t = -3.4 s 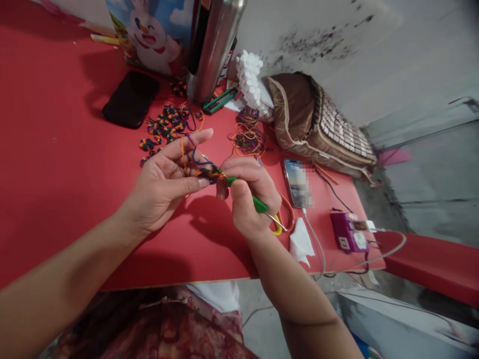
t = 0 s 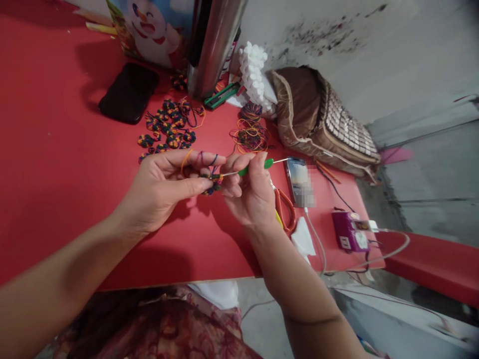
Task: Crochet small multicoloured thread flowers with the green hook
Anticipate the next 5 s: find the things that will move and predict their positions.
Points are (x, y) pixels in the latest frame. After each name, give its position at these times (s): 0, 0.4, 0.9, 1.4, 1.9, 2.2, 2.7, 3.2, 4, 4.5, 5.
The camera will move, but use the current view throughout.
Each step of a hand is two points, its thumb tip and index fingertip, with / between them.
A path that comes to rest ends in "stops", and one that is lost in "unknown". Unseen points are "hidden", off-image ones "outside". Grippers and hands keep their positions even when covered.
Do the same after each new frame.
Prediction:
green crochet hook: (256, 168) (273, 169) (274, 174) (275, 176) (258, 197) (247, 200) (229, 205) (214, 205) (244, 206) (260, 196) (258, 186)
multicoloured crochet flower with working thread: (212, 184) (213, 188) (212, 185) (211, 185) (204, 179) (201, 173) (201, 165) (203, 161) (201, 164) (200, 173) (212, 186)
left hand: (219, 181)/(219, 160) (220, 184)/(225, 165) (219, 181)/(223, 163) (222, 181)/(222, 161) (213, 178)/(212, 166) (208, 169)/(206, 152) (201, 163)/(196, 147) (202, 155)/(197, 139) (204, 158)/(210, 149) (205, 168)/(211, 159) (223, 187)/(201, 169)
right hand: (262, 146)/(234, 172) (263, 155)/(238, 182) (260, 159)/(235, 181) (258, 162)/(230, 180) (224, 185)/(209, 186) (210, 189)/(201, 182) (202, 187)/(191, 171) (195, 188)/(193, 166) (216, 183)/(202, 174) (227, 175)/(211, 176) (243, 166)/(222, 183)

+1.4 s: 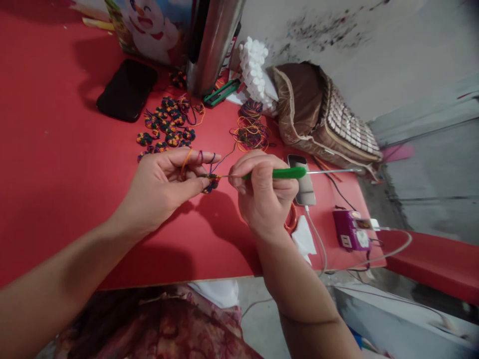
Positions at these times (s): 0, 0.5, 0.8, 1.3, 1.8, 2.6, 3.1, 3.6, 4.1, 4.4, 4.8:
green crochet hook: (275, 175) (258, 196) (247, 198) (228, 204) (213, 204) (244, 205) (260, 195) (258, 185) (244, 175) (247, 177) (245, 182)
multicoloured crochet flower with working thread: (210, 183) (203, 178) (200, 171) (200, 163) (202, 159) (200, 163) (199, 172) (211, 185) (208, 168) (207, 170) (209, 174)
left hand: (221, 179)/(222, 159) (212, 176)/(211, 164) (207, 168)/(205, 150) (200, 161)/(195, 145) (201, 153)/(196, 137) (203, 156)/(209, 146) (204, 166)/(210, 157) (222, 186)/(200, 168) (213, 167)/(197, 129) (210, 167)/(197, 126) (217, 176)/(203, 118)
right hand: (258, 160)/(230, 179) (224, 184)/(208, 185) (209, 187)/(200, 180) (201, 186)/(190, 169) (194, 187)/(191, 164) (215, 182)/(200, 173) (226, 174)/(210, 175) (242, 165)/(221, 182) (243, 149)/(210, 159) (236, 161)/(219, 163) (229, 164)/(216, 151)

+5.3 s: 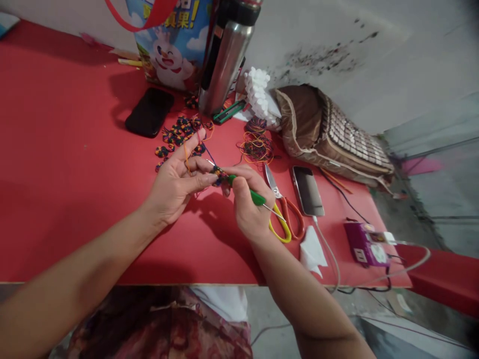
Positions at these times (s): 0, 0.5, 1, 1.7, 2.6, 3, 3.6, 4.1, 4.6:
green crochet hook: (246, 190) (228, 170) (227, 171) (231, 188) (245, 191) (240, 193) (236, 194) (233, 197) (239, 196)
multicoloured crochet flower with working thread: (220, 177) (199, 165) (195, 159) (204, 171) (215, 172) (213, 171) (213, 173) (211, 174) (209, 172)
left hand: (220, 177)/(208, 132) (203, 159)/(192, 119) (201, 148)/(188, 108) (214, 166)/(207, 130) (219, 168)/(211, 140) (218, 166)/(213, 136) (220, 170)/(215, 138) (218, 172)/(210, 137) (217, 172)/(210, 135)
right hand: (234, 178)/(218, 173) (199, 184)/(203, 174) (188, 207)/(182, 209) (195, 224)/(195, 184) (233, 183)/(224, 170) (225, 183)/(218, 172) (219, 187)/(213, 172) (216, 192)/(212, 171) (221, 190)/(215, 171)

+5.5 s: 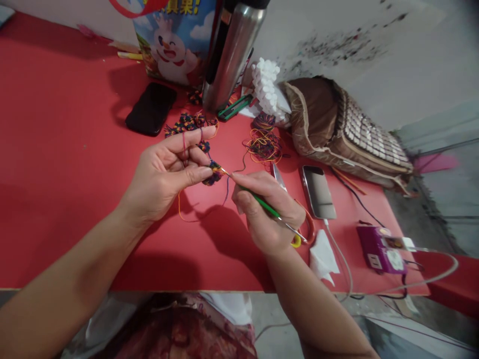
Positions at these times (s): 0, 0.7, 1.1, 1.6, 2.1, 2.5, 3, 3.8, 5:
green crochet hook: (259, 200) (268, 205) (271, 204) (271, 198) (257, 183) (258, 186) (256, 185) (250, 180) (263, 189)
multicoloured crochet flower with working thread: (213, 174) (207, 176) (206, 181) (208, 187) (219, 169) (215, 175) (225, 177) (220, 173) (235, 192)
left hand: (219, 169)/(215, 134) (215, 170)/(215, 135) (215, 174)/(221, 143) (221, 179)/(225, 151) (223, 173)/(213, 140) (221, 172)/(216, 140) (224, 173)/(211, 148) (223, 175)/(198, 160) (226, 175)/(222, 151)
right hand: (234, 193)/(231, 176) (235, 195)/(229, 181) (240, 199)/(233, 185) (254, 201)/(243, 186) (252, 170)/(238, 167) (251, 173)/(237, 172) (251, 170)/(236, 168) (258, 157)/(232, 164) (263, 172)/(240, 181)

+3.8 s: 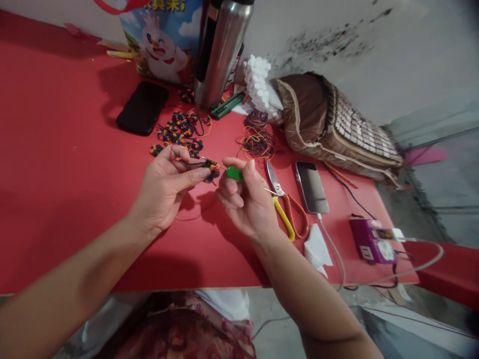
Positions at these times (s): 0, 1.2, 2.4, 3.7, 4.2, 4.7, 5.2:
green crochet hook: (240, 177) (252, 184) (242, 193) (229, 194) (232, 195) stops
multicoloured crochet flower with working thread: (211, 171) (225, 189) (213, 178) (205, 176) (202, 173) (200, 169) (199, 169)
left hand: (215, 173)/(189, 158) (217, 172)/(213, 148) (222, 174)/(208, 142) (216, 176)/(205, 139) (217, 166)/(202, 136) (210, 165)/(200, 133) (212, 164)/(200, 132)
right hand: (247, 153)/(223, 161) (251, 167)/(230, 178) (224, 186)/(215, 174) (216, 189)/(208, 167) (220, 190)/(209, 170) (222, 189)/(214, 168) (222, 189)/(214, 168)

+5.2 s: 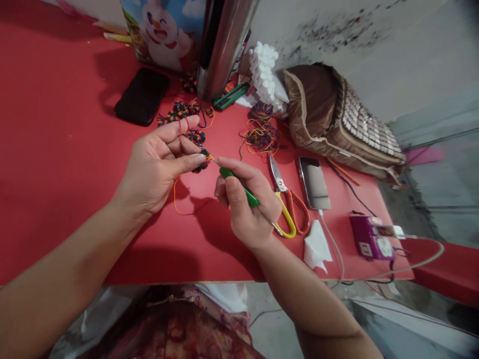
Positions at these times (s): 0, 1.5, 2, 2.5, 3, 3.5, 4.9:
multicoloured crochet flower with working thread: (202, 161) (197, 157) (198, 157) (197, 157) (198, 159) (212, 167) (205, 169)
left hand: (216, 155)/(204, 121) (205, 156)/(199, 120) (203, 154)/(200, 116) (201, 156)/(200, 118) (207, 156)/(204, 119) (217, 166)/(210, 108) (209, 163)/(198, 101)
right hand: (226, 182)/(218, 160) (222, 183)/(212, 163) (222, 183)/(210, 166) (223, 184)/(209, 170) (222, 185)/(209, 170) (228, 184)/(221, 162) (219, 192)/(212, 165)

